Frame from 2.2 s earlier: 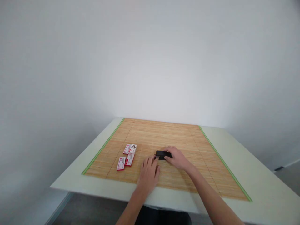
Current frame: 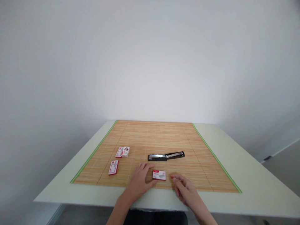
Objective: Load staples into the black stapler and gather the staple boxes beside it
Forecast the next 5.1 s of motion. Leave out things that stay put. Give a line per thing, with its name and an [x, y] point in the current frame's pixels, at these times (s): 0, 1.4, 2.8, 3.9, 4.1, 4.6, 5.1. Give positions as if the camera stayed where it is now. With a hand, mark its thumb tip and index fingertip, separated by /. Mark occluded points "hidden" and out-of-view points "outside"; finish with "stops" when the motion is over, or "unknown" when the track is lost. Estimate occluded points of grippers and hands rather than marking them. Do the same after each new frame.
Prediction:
black stapler: [165, 157] [165, 157] [165, 157] [162, 162] stops
red and white staple box: [159, 175] [157, 175] [166, 175] stops
left hand: [155, 181]/[156, 170] [153, 181]/[153, 173] [153, 182]/[152, 172] [156, 166]/[155, 161] stops

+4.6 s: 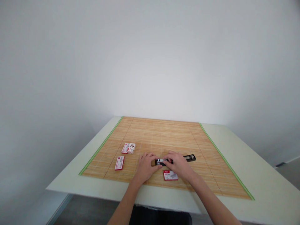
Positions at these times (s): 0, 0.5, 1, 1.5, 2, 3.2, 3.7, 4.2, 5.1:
black stapler: [167, 161] [168, 163] [170, 162] [165, 160] [178, 165] [170, 167] stops
red and white staple box: [171, 176] [171, 176] [171, 176] [171, 176] [171, 178] [163, 172] [163, 172] hidden hidden
red and white staple box: [120, 162] [120, 162] [120, 162] [120, 162] [120, 162] [120, 162] [146, 167] [164, 171] [163, 171]
red and white staple box: [125, 148] [125, 148] [125, 148] [125, 148] [125, 148] [125, 148] [125, 148] [125, 148] [135, 152]
left hand: [163, 165]/[161, 160] [162, 166]/[161, 160] [162, 166]/[161, 160] [162, 165]/[160, 160] [172, 182]/[174, 168] [147, 175]/[144, 154] [145, 175]/[145, 160] [165, 182]/[166, 166] [136, 159]/[136, 147]
right hand: [164, 161]/[164, 162] [171, 163]/[170, 161] [178, 154]/[178, 152] [165, 162]/[162, 159] [178, 163]/[177, 161] [173, 166]/[172, 162] [171, 168]/[170, 164] stops

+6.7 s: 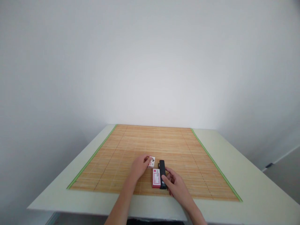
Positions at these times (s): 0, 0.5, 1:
left hand: [151, 157]/[151, 158] [152, 164]/[153, 160] [153, 168]/[154, 163]
right hand: [164, 175]/[163, 169] [162, 192]/[165, 172] [161, 189]/[163, 172]

